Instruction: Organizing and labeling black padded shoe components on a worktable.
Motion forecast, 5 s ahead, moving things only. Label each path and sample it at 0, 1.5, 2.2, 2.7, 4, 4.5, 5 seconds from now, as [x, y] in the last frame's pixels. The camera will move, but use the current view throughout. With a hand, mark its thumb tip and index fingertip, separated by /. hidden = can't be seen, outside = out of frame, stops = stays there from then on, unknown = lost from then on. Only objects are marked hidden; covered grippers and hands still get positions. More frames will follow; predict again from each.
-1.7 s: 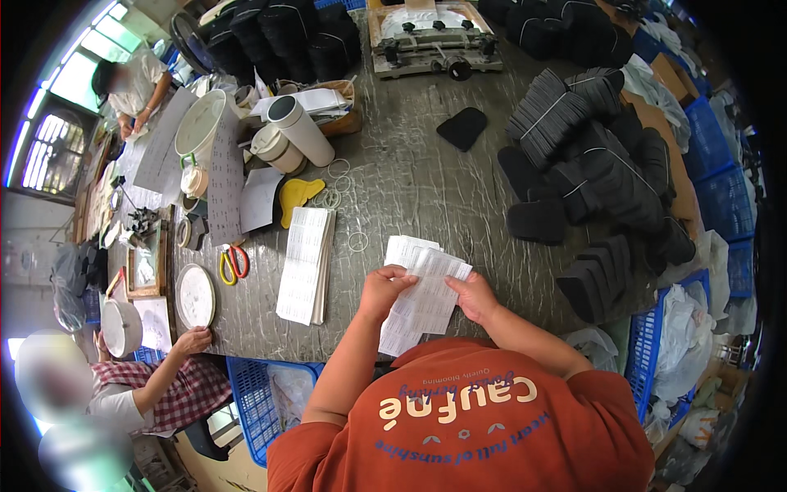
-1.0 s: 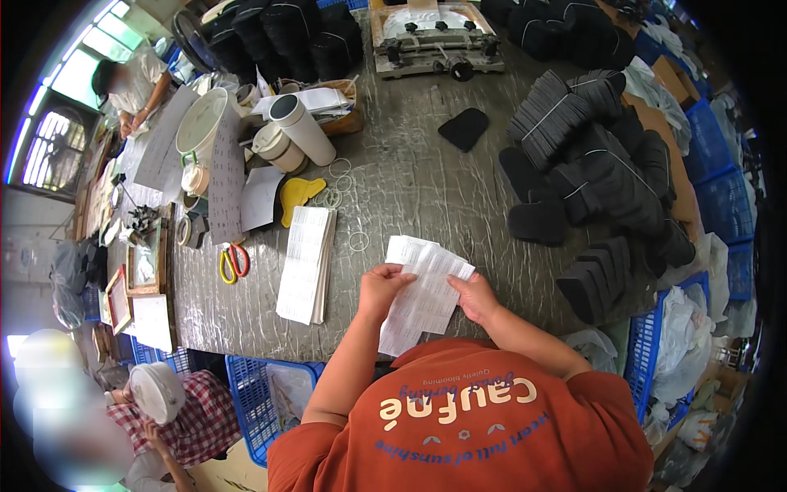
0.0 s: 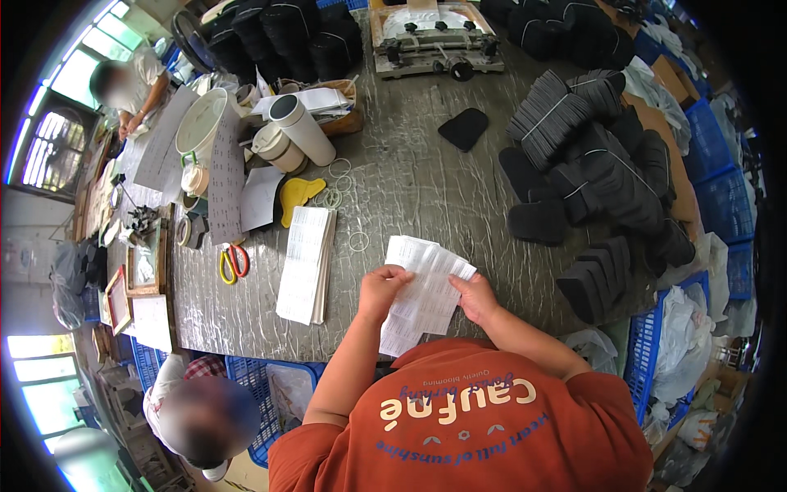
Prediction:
stack of white label sheets: [403, 293] [403, 290] [401, 282] [401, 282] [411, 288] [407, 289] [388, 275]
creased white label sheet: [438, 290] [455, 287] [468, 271] [482, 287] [533, 282] [532, 296] [494, 300]
left hand: [408, 279]/[406, 278] [393, 263]/[383, 256] [448, 299]/[444, 273] [460, 289]/[459, 284] [406, 315]/[375, 283] [400, 313]/[378, 287] [363, 298]/[361, 290]
right hand: [447, 278]/[441, 270] [464, 272]/[460, 263] [488, 255]/[480, 247] [492, 267]/[495, 268] [576, 277]/[574, 264] [557, 299]/[550, 288] [470, 303]/[468, 292]

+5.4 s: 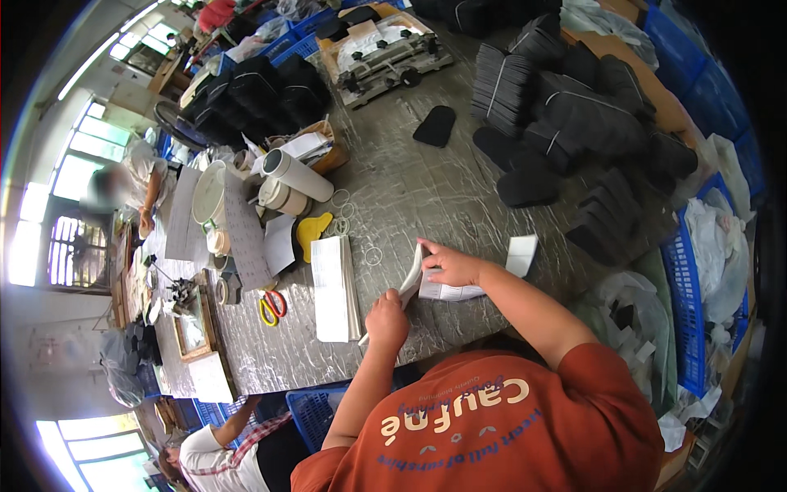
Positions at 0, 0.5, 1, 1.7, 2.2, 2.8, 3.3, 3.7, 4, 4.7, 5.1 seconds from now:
stack of white label sheets: [401, 293] [338, 266] [333, 271] stops
creased white label sheet: [480, 278] [421, 290] [422, 240] [404, 220] stops
thick stack of black pads: [599, 234] [599, 234] [599, 234] [597, 230] [529, 245] [515, 234] [527, 258] [526, 264] [520, 266] stops
left hand: [396, 303]/[390, 299] [324, 274]/[311, 259] [400, 271]/[398, 254] [529, 253]/[521, 231] [466, 216]/[473, 201] [511, 316]/[511, 305] [498, 266]/[472, 238] [490, 272]/[469, 243] [477, 270]/[453, 242] [486, 283]/[462, 258] [491, 280]/[463, 257]
right hand: [430, 280]/[428, 275] [421, 247]/[410, 242] [485, 211]/[504, 197] [578, 256]/[593, 208] [531, 274]/[524, 220] [523, 250]/[525, 203] [549, 241]/[502, 238] [523, 238]/[487, 244] [524, 241]/[493, 245] [536, 238]/[493, 242] [556, 249]/[495, 245]

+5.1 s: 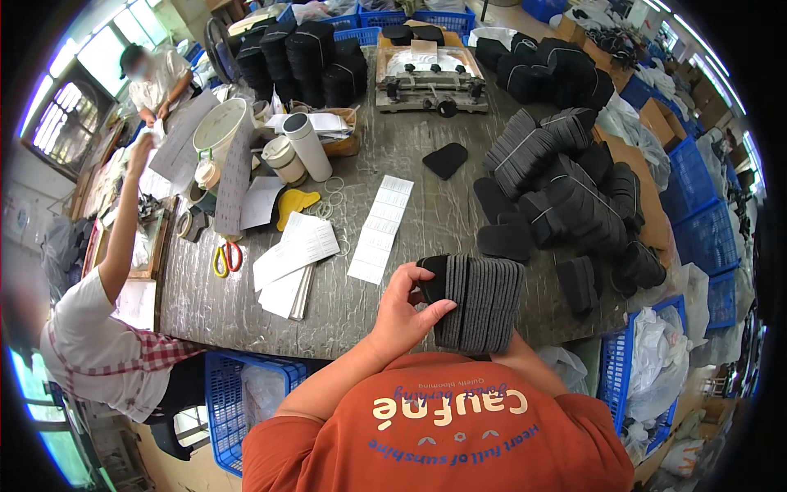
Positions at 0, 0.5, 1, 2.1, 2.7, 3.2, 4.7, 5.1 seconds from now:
left hand: [448, 307]/[429, 278] [445, 304]/[430, 279] [442, 305]/[427, 278] [448, 305]/[440, 285] [458, 321]/[447, 281] [439, 305]/[429, 259] [430, 299]/[432, 269] [445, 303]/[444, 288]
right hand: [513, 300]/[459, 279] [497, 298]/[455, 278] [507, 303]/[458, 279] [495, 311]/[462, 283] [496, 299]/[459, 280] [501, 295]/[454, 276] [486, 309]/[449, 300] [490, 307]/[450, 296]

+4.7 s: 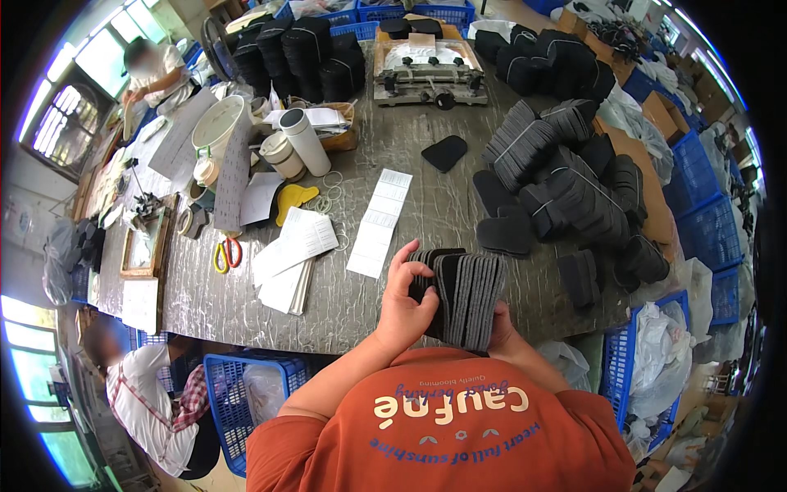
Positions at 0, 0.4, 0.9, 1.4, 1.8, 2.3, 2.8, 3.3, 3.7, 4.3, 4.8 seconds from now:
thick stack of black pads: [460, 298] [461, 297] [460, 295] [459, 297] [459, 296] [460, 295] [462, 291] [476, 292] [481, 288] [467, 292] [452, 295]
thin stack of black pads: hidden hidden hidden hidden hidden hidden hidden hidden [500, 293] [548, 307] [558, 301]
left hand: [428, 292]/[429, 261] [442, 296]/[442, 281] [441, 299]/[444, 280] [442, 295]/[442, 277] [447, 301]/[449, 282] [454, 303]/[450, 284] [451, 292]/[440, 278] [468, 299]/[453, 281] [462, 284]/[454, 271] [450, 286]/[435, 276] [372, 238]/[352, 235]
right hand: [485, 303]/[448, 293] [489, 301]/[449, 289] [486, 301]/[449, 290] [483, 303]/[447, 291] [483, 301]/[448, 293] [483, 302]/[447, 291] [477, 307]/[457, 282] [485, 317]/[470, 286] [486, 302]/[494, 280] [548, 304]/[559, 280] [520, 304]/[533, 279]

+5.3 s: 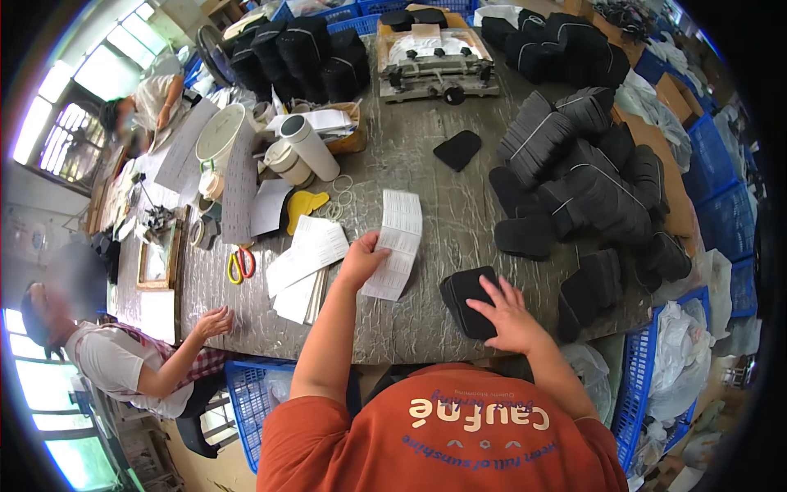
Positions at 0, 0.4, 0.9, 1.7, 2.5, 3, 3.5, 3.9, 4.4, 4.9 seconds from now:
creased white label sheet: [396, 244] [385, 297] [382, 309] [418, 329] [403, 344] [389, 342] [390, 342] [391, 345] [394, 346] [399, 354]
thick stack of black pads: [472, 300] [478, 291] [478, 291] [467, 299] [452, 301] stops
black shoe pad: hidden hidden hidden [470, 298] [457, 305] [457, 305] [457, 305] [457, 305] [461, 310] [512, 300]
small white label: hidden hidden hidden [486, 267] [447, 317] [460, 302] [457, 301] [457, 299] [458, 299] [515, 284]
left hand: [388, 253]/[389, 241] [388, 290]/[396, 278] [398, 288]/[394, 288] [432, 321]/[434, 317] [426, 316]/[426, 320] [429, 339]/[427, 334] [426, 338]/[427, 333] [424, 336]/[428, 332] [425, 334]/[422, 331] [422, 335]/[420, 333]
right hand: [487, 337]/[469, 302] [409, 302]/[410, 280] [413, 300]/[417, 287] [469, 293]/[493, 272] [454, 314]/[456, 300] [467, 296]/[468, 296] [464, 295]/[466, 295] [466, 295]/[476, 284] [469, 290]/[477, 289] [524, 278]/[530, 280]

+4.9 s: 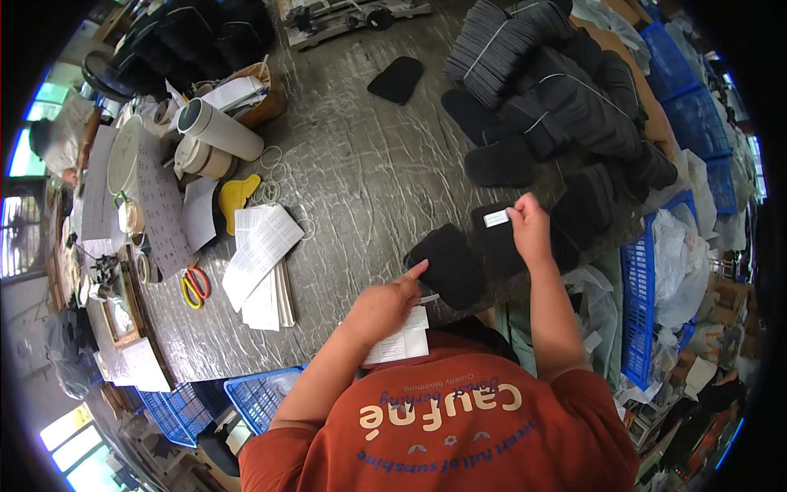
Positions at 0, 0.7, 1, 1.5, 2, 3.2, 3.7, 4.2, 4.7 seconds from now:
creased white label sheet: [393, 338] [388, 337] [378, 334] [378, 332] [378, 331] [409, 307] [385, 306] stops
small white label: [428, 299] [443, 250] [438, 252] [436, 250] [437, 248] [498, 221] stops
left hand: [411, 302]/[408, 300] [410, 303]/[420, 277] [411, 300]/[417, 279] [413, 299]/[421, 274] [416, 299]/[426, 270] [404, 278]/[402, 279] [419, 305]/[417, 296] stops
right hand: [506, 210]/[514, 212] [452, 247]/[456, 247] [446, 246]/[449, 246] [445, 245]/[447, 245] [445, 242]/[455, 233] [425, 285]/[428, 277] [445, 249]/[447, 250] [441, 251]/[444, 253] [441, 251]/[450, 239]

